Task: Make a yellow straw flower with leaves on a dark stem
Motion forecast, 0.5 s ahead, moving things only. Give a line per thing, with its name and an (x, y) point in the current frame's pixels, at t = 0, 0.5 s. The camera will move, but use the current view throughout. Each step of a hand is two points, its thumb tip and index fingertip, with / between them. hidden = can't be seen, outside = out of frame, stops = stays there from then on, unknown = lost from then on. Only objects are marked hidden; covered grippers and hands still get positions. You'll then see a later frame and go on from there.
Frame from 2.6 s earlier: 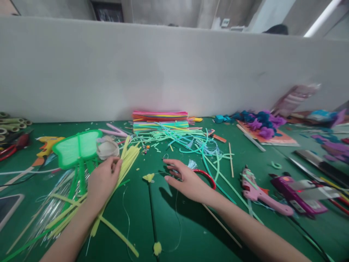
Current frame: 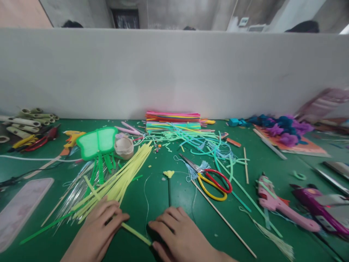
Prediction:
yellow pipe cleaner: (119, 221) (129, 212)
left hand: (120, 225)/(131, 217) (140, 220)/(151, 212)
right hand: (155, 245)/(148, 225) (168, 233)/(157, 222)

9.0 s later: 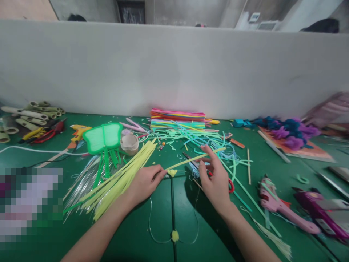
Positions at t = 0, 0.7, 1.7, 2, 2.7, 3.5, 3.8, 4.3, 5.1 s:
dark stem with yellow tufts and wire loops: (173, 207) (173, 207) (170, 193) (176, 197) (182, 200) (197, 206) (193, 205) (187, 207) (189, 207)
yellow pipe cleaner: (185, 162) (264, 196) (271, 203) (261, 181) (269, 188) (260, 172) (239, 169) (224, 161) (219, 177)
left hand: (166, 171)/(164, 177) (176, 185)/(165, 188) (170, 166)/(171, 178) (176, 171)/(179, 180) (181, 176)/(184, 184) (178, 179)/(177, 177) (175, 177)/(175, 176) (166, 182)/(175, 174) (171, 181)/(171, 180)
right hand: (202, 162)/(204, 145) (224, 155)/(214, 148) (223, 157)/(213, 147) (203, 167)/(201, 162) (197, 169)/(190, 169) (186, 173)/(190, 173) (185, 177)/(187, 170) (190, 186)/(185, 169) (192, 180)/(188, 179)

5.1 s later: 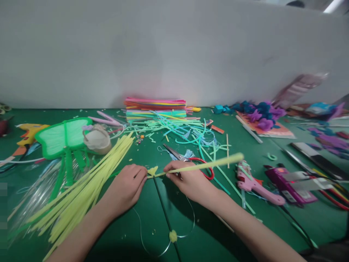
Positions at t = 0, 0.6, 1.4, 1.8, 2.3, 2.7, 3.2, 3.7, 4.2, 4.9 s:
yellow pipe cleaner: (196, 167) (151, 138) (164, 138) (173, 147) (171, 138) (178, 142) (155, 144) (171, 136) (169, 138) (124, 147)
left hand: (146, 178)/(148, 177) (147, 174)/(148, 177) (147, 178)/(149, 179) (150, 177)/(155, 175) (149, 177)/(154, 174) (148, 177)/(153, 174) (148, 176)/(154, 174) (150, 176)/(153, 173) (155, 170)/(155, 172) (152, 175)/(155, 176)
right hand: (170, 174)/(164, 174) (156, 171)/(154, 175) (158, 169)/(153, 169) (158, 169)/(152, 167) (160, 168)/(155, 165) (160, 169)/(157, 171) (159, 169)/(156, 164) (162, 163)/(162, 165) (163, 163)/(163, 167) (156, 169)/(151, 168)

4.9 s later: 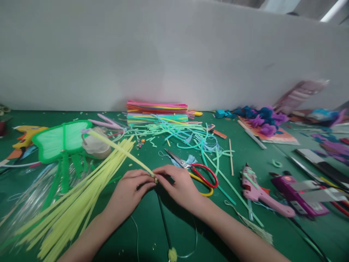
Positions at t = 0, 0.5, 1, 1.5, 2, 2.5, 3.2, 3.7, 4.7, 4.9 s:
yellow pipe cleaner: (124, 152) (122, 169) (116, 201) (126, 217) (117, 218) (121, 216) (106, 213) (96, 210) (94, 216) (96, 218)
left hand: (153, 183)/(156, 183) (154, 181)/(155, 178) (155, 186)/(152, 185) (152, 184)/(151, 190) (155, 183)/(151, 188) (151, 184)/(150, 190) (149, 185)/(148, 181) (153, 184)/(153, 177) (156, 188)/(157, 187) (157, 188)/(156, 188)
right hand: (158, 176)/(152, 175) (157, 180)/(154, 180) (158, 180)/(157, 181) (160, 180)/(160, 181) (160, 182)/(160, 183) (164, 178)/(166, 180) (167, 179)/(170, 181) (163, 185)/(160, 174) (165, 187)/(162, 187) (164, 188)/(162, 188)

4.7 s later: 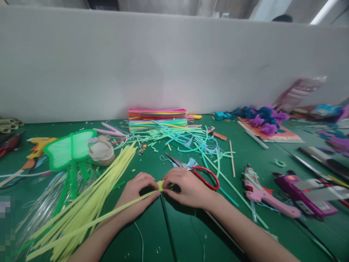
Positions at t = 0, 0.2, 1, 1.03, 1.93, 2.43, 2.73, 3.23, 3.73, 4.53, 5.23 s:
dark stem with yellow tufts and wire loops: (168, 225) (167, 224) (165, 222) (166, 222) (170, 213) (172, 207) (172, 205) (168, 212) (168, 214) (167, 218) (169, 223)
yellow pipe cleaner: (101, 219) (103, 221) (110, 186) (115, 182) (125, 172) (130, 172) (130, 168) (132, 185) (134, 177) (134, 185) (135, 202)
left hand: (158, 191)/(159, 191) (159, 192)/(158, 192) (156, 186)/(154, 188) (156, 185)/(155, 186) (96, 163)/(96, 150) (122, 177)/(125, 167) (115, 171)/(115, 164) (132, 178)/(134, 177) (135, 178)/(139, 176) (139, 179)/(145, 171) (119, 209)/(149, 173)
right hand: (166, 190)/(164, 191) (166, 191)/(164, 191) (166, 187)/(164, 187) (167, 187)/(165, 187) (171, 179)/(172, 180) (174, 174)/(175, 175) (174, 172)/(175, 173) (170, 179)/(170, 181) (170, 181)/(170, 182) (167, 184)/(165, 176) (170, 192)/(165, 180)

